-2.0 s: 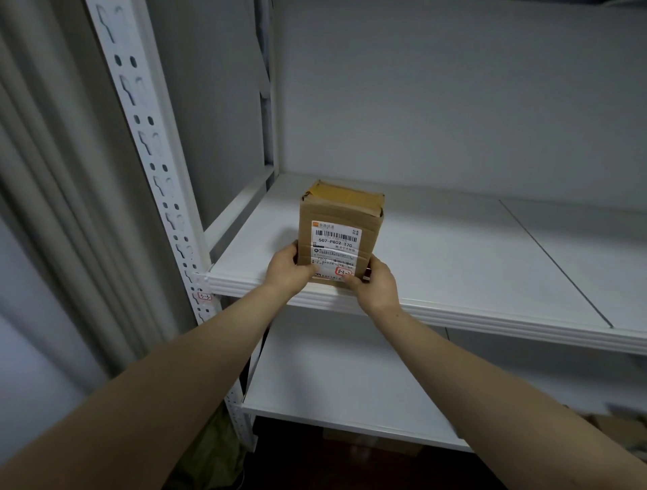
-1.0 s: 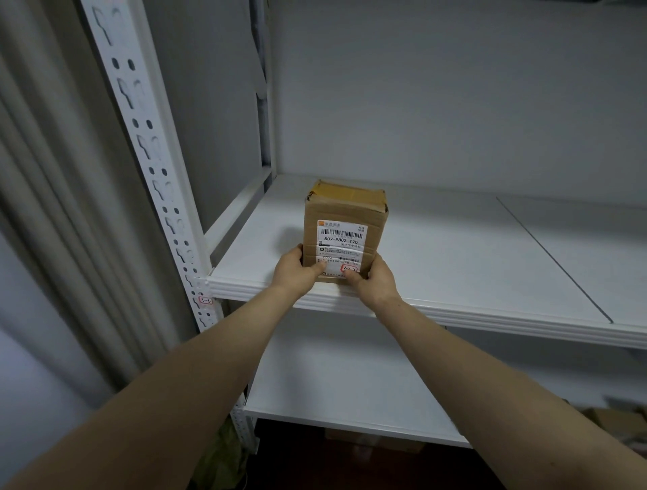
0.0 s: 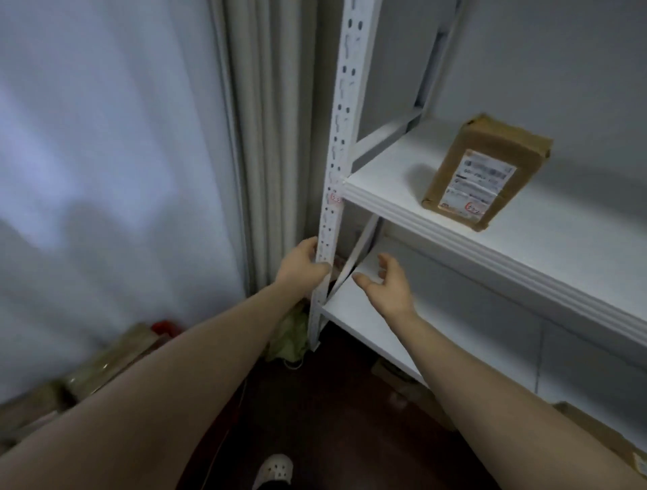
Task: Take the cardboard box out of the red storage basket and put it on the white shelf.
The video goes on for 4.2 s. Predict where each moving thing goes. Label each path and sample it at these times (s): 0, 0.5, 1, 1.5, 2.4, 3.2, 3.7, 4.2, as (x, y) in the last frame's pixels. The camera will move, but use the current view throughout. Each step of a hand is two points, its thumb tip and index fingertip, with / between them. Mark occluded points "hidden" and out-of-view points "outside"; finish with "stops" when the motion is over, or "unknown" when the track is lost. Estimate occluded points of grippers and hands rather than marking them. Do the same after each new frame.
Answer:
tall tape-wrapped cardboard box: hidden (103, 371) (103, 371) (86, 379) (70, 347) (122, 287) (211, 266) (248, 253)
left hand: (331, 265)/(315, 237) (93, 436)/(75, 413) outside (39, 429)/(36, 410) (16, 376)/(3, 375) (105, 306)/(124, 298) (197, 296)/(200, 270) (231, 282)/(232, 253)
right hand: (353, 272)/(378, 253) (152, 398)/(175, 360) (95, 423)/(110, 388) (114, 379)/(99, 346) (83, 357)/(86, 341) (134, 293)/(147, 295) (225, 273)/(229, 261) (262, 268)/(265, 245)

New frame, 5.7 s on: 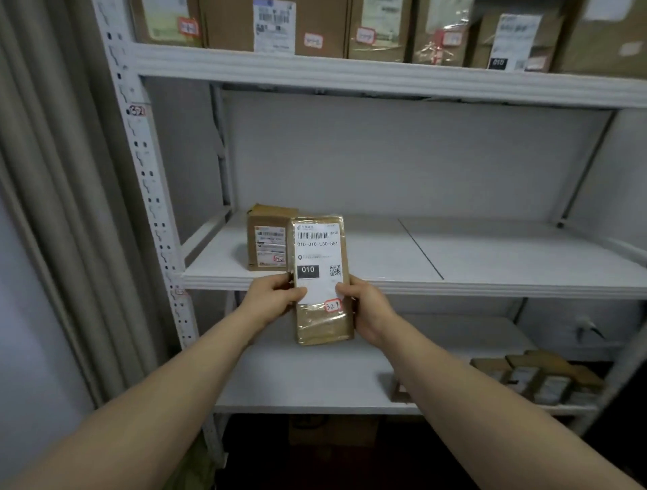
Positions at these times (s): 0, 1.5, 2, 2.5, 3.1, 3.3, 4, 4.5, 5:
tall tape-wrapped cardboard box: (321, 279) outside outside outside outside outside outside outside outside
left hand: (303, 294)/(305, 279) outside/(629, 245) outside/(644, 246) outside/(646, 255) outside/(644, 261) outside/(646, 262) outside outside/(637, 270) (607, 295)/(584, 279)
right hand: (336, 292)/(325, 275) outside outside outside outside outside outside outside (612, 309)/(597, 296)

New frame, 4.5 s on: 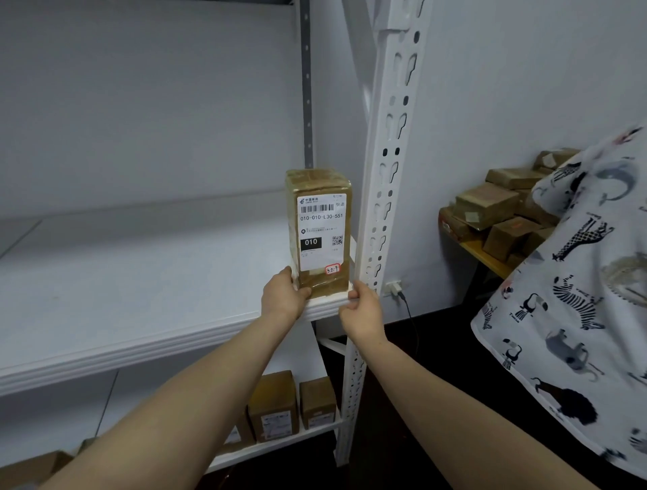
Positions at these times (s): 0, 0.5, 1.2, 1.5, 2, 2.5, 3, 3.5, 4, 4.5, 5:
left hand: (306, 289)/(292, 277) (167, 365)/(155, 331) unknown
right hand: (348, 309)/(342, 287) (199, 376)/(209, 343) unknown

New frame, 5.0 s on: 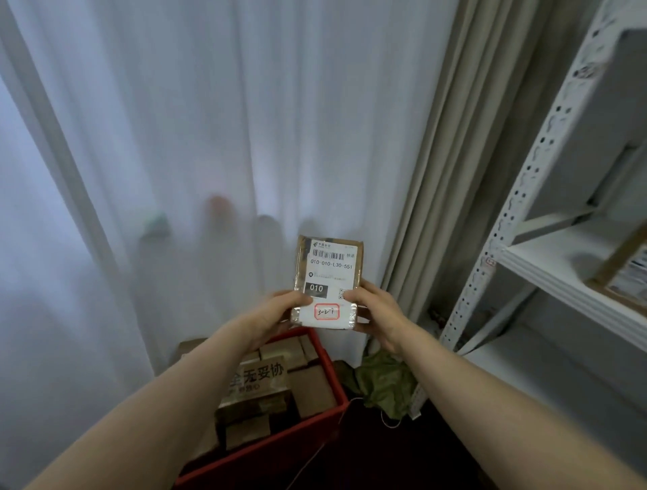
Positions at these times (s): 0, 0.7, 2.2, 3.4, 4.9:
small taped cardboard box: (328, 283) (487, 300) hidden hidden hidden
left hand: (310, 304)/(319, 302) (471, 327)/(462, 313) unknown
right hand: (342, 296)/(340, 279) (507, 320)/(500, 302) unknown

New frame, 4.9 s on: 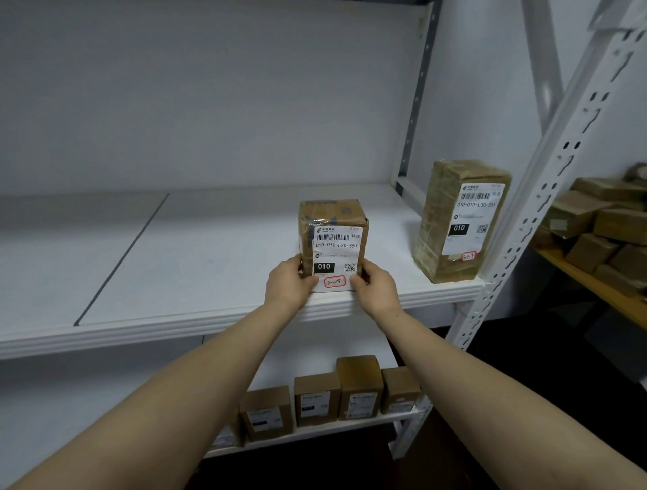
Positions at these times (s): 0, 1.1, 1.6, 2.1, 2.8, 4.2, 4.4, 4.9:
left hand: (313, 278)/(309, 267) outside unknown
right hand: (354, 274)/(350, 265) outside unknown

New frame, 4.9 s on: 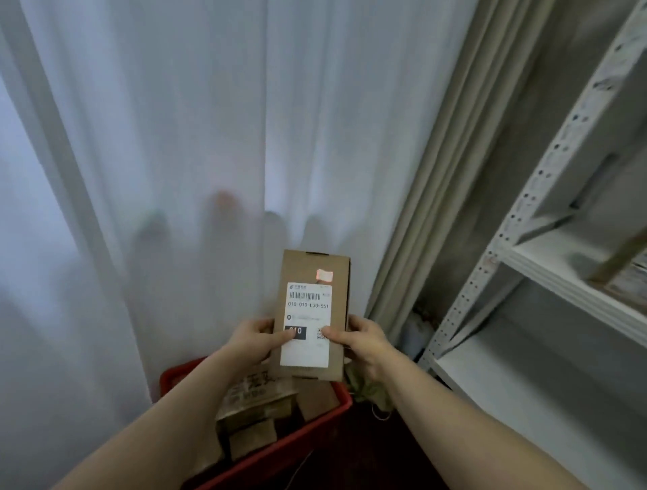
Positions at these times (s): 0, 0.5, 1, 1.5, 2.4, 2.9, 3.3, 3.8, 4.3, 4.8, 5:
flat cardboard mailer box: (311, 315) (553, 346) outside outside outside outside outside outside outside outside outside
left hand: (296, 335)/(288, 326) (539, 374)/(516, 347) outside outside outside outside outside outside outside outside outside
right hand: (319, 335)/(332, 322) (581, 384)/(585, 362) outside outside outside outside outside outside outside outside outside

